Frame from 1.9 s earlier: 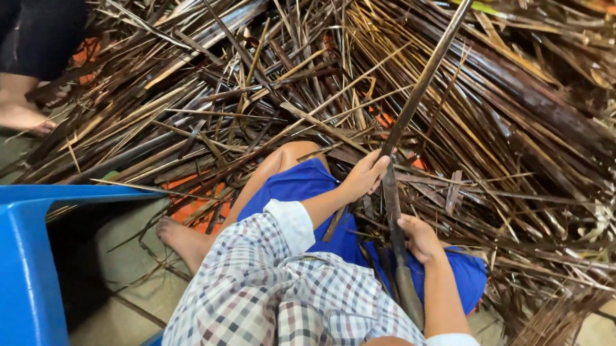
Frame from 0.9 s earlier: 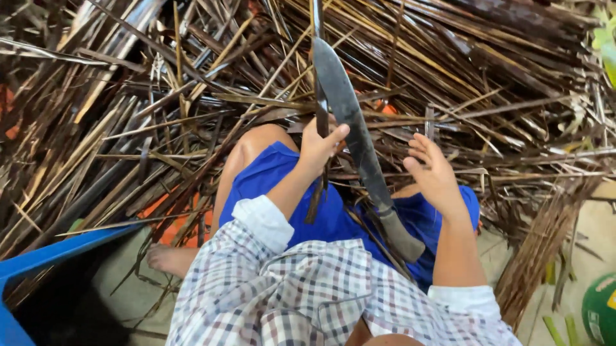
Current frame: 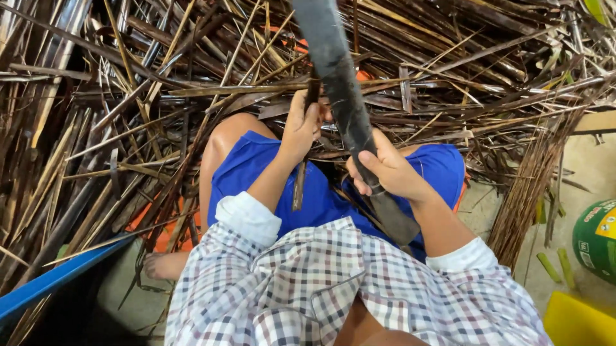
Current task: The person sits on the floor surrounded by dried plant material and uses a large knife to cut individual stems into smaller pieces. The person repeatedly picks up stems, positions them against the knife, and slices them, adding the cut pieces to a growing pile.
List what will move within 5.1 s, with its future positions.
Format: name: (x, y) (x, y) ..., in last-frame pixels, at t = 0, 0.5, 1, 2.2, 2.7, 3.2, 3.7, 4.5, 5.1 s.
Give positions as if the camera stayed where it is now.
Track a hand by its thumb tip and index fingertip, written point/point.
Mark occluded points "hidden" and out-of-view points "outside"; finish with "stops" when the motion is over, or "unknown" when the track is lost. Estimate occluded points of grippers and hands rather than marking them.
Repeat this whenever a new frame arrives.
large dark machete: (350, 111) (314, 120) (327, 118) (325, 121) (327, 122) (358, 105) (415, 91) (478, 74) (382, 93)
long dried palm leaf stem: (314, 82) (364, 78) (398, 80) (367, 84) (376, 85) (389, 84) (369, 94) (315, 141) (410, 75)
left hand: (314, 103)/(321, 93) (320, 114)/(328, 100) (318, 117)/(330, 107) (338, 124)/(338, 122) (334, 126)/(336, 125) (321, 128)/(319, 133) (271, 150)/(274, 149) (130, 165)/(132, 158) (307, 93)/(318, 78)
right hand: (361, 153)/(351, 137) (330, 155)/(338, 108) (339, 141)/(335, 105) (337, 146)/(338, 112) (340, 145)/(347, 100) (363, 125)/(376, 77) (415, 90)/(432, 50) (480, 64)/(504, 34) (390, 140)/(420, 73)

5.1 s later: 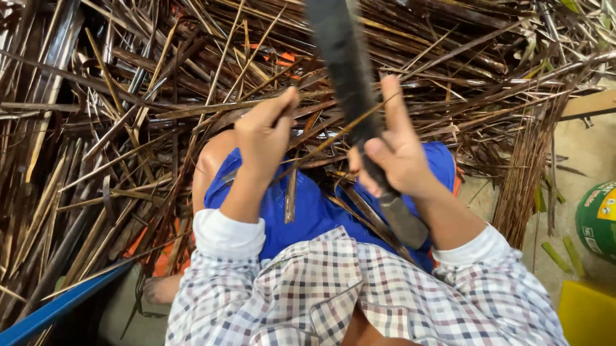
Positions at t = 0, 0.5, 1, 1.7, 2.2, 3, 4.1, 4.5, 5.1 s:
large dark machete: (358, 101) (314, 118) (314, 119) (364, 90) (414, 82) (450, 84) (479, 84) (422, 81) (375, 97)
long dried palm leaf stem: (385, 82) (386, 84) (395, 94) (401, 77) (348, 107) (329, 133) (254, 171) (253, 162) (248, 136)
left hand: (287, 106)/(295, 92) (303, 121)/(309, 130) (306, 122)/(313, 135) (289, 138)/(297, 138) (244, 163)/(248, 159) (155, 176)/(169, 170) (86, 193)/(78, 190) (226, 124)/(229, 116) (256, 117)/(256, 110)
right hand: (369, 146)/(393, 79) (334, 158)/(335, 102) (341, 163)/(339, 110) (375, 129)/(380, 81) (416, 100)/(430, 55) (451, 96)/(471, 51) (478, 90)/(512, 50) (418, 122)/(446, 70) (377, 147)/(380, 108)

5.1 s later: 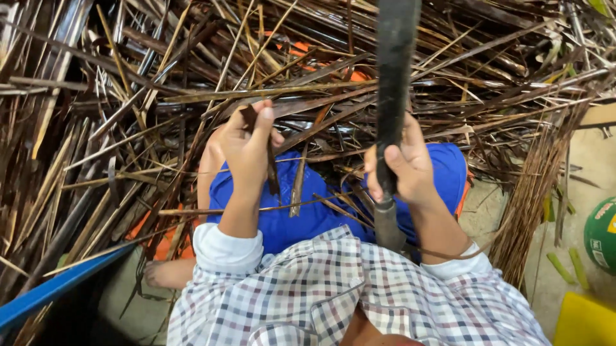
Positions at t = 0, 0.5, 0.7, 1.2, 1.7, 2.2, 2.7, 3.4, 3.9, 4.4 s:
large dark machete: (392, 96) (283, 132) (288, 128) (309, 119) (374, 94) (397, 86) (425, 85) (433, 79) (442, 81) (453, 79)
long dried palm leaf stem: (258, 130) (341, 99) (343, 99) (373, 101) (414, 89) (430, 80) (376, 123) (360, 145) (359, 149) (352, 151)
left hand: (267, 110)/(268, 103) (325, 147)/(322, 136) (324, 154)/(319, 152) (316, 153)/(321, 158) (312, 156)/(317, 151) (293, 163)/(298, 160) (262, 155)/(272, 152) (247, 162)/(252, 163) (238, 175)/(245, 175) (218, 179)/(225, 176)
right hand: (390, 148)/(396, 107) (335, 192)/(335, 132) (335, 190)/(335, 130) (345, 179)/(347, 118) (386, 158)/(403, 92) (404, 156)/(429, 85) (422, 155)/(461, 82) (425, 157)/(468, 88) (438, 157)/(479, 90) (444, 156)/(493, 94)

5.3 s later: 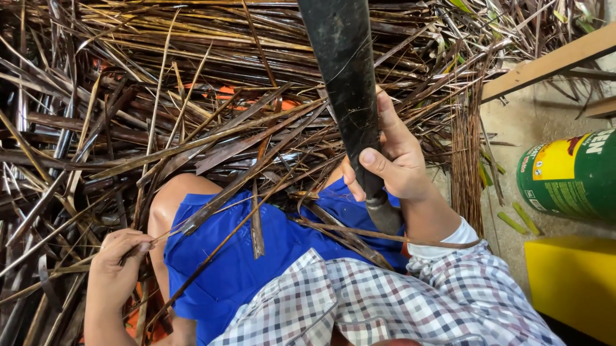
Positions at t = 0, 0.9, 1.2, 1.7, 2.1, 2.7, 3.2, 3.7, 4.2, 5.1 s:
large dark machete: (351, 91) (366, 91) (361, 90) (352, 91) (381, 86) (393, 87) (266, 118) (316, 106) (255, 138) (352, 99)
long dried palm leaf stem: (289, 178) (281, 187) (281, 187) (271, 191) (258, 198) (283, 166) (329, 108) (345, 84) (327, 118) (276, 139)
left hand: (147, 246)/(155, 243) (135, 252)/(141, 251) (127, 253)/(135, 254) (115, 263)/(122, 261) (97, 279)/(103, 275) (48, 205)/(48, 211) (269, 139)/(259, 135) (275, 176)/(268, 156) (272, 162)/(279, 162) (233, 176)/(242, 174)
right hand: (367, 155)/(382, 91) (375, 149)/(395, 85) (370, 150)/(389, 88) (364, 150)/(382, 90) (383, 137)/(410, 76) (387, 131)/(395, 83) (307, 184)/(297, 116) (329, 154)/(329, 97) (307, 197)/(296, 138) (351, 123)/(372, 64)

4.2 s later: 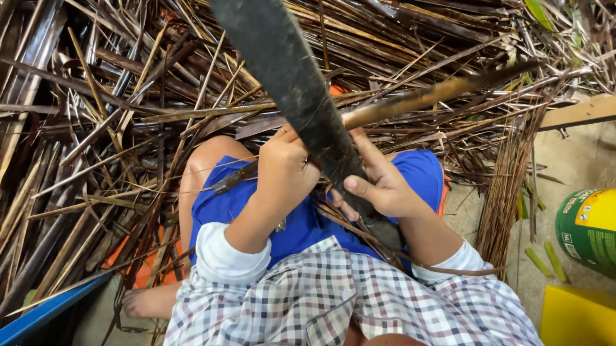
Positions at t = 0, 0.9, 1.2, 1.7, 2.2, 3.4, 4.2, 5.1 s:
large dark machete: (310, 113) (416, 95) (387, 101) (284, 128) (302, 122) (343, 106) (338, 105) (329, 106)
long dried palm leaf stem: (385, 109) (328, 119) (322, 91) (358, 107) (362, 110) (383, 103) (385, 113) (379, 117)
left hand: (318, 142)/(324, 144) (279, 147)/(286, 147) (279, 142)/(294, 116) (283, 156)/(295, 170) (301, 151)/(321, 165) (292, 164)/(310, 162) (273, 183)/(290, 181) (273, 185)/(286, 182)
right hand: (347, 184)/(351, 122) (410, 118)/(446, 62) (381, 150)/(415, 84) (326, 193)/(325, 131) (339, 188)/(342, 125) (366, 176)/(374, 107) (366, 176)/(375, 100) (366, 190)/(371, 121)

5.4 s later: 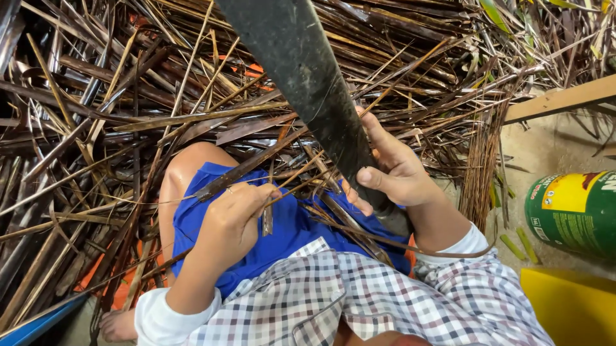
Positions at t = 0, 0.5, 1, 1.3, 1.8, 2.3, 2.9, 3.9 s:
large dark machete: (320, 101) (395, 94) (263, 119) (314, 102) (381, 92) (357, 104) (327, 170) (330, 174)
long dried palm leaf stem: (366, 111) (321, 115) (341, 130) (356, 125) (333, 130) (324, 137) (323, 156) hidden
left hand: (260, 197)/(276, 194) (256, 185)/(273, 180) (265, 204)/(286, 214) (259, 204)/(280, 213) (244, 213)/(264, 221) (234, 210)/(253, 218) (236, 210)/(255, 217) (298, 154)/(292, 132)
right hand: (358, 176)/(361, 103) (398, 169)/(415, 82) (330, 195)/(313, 133) (356, 179)/(351, 111) (389, 158)/(404, 87) (358, 131)/(394, 79) (328, 175)/(325, 143) (394, 163)/(387, 160)

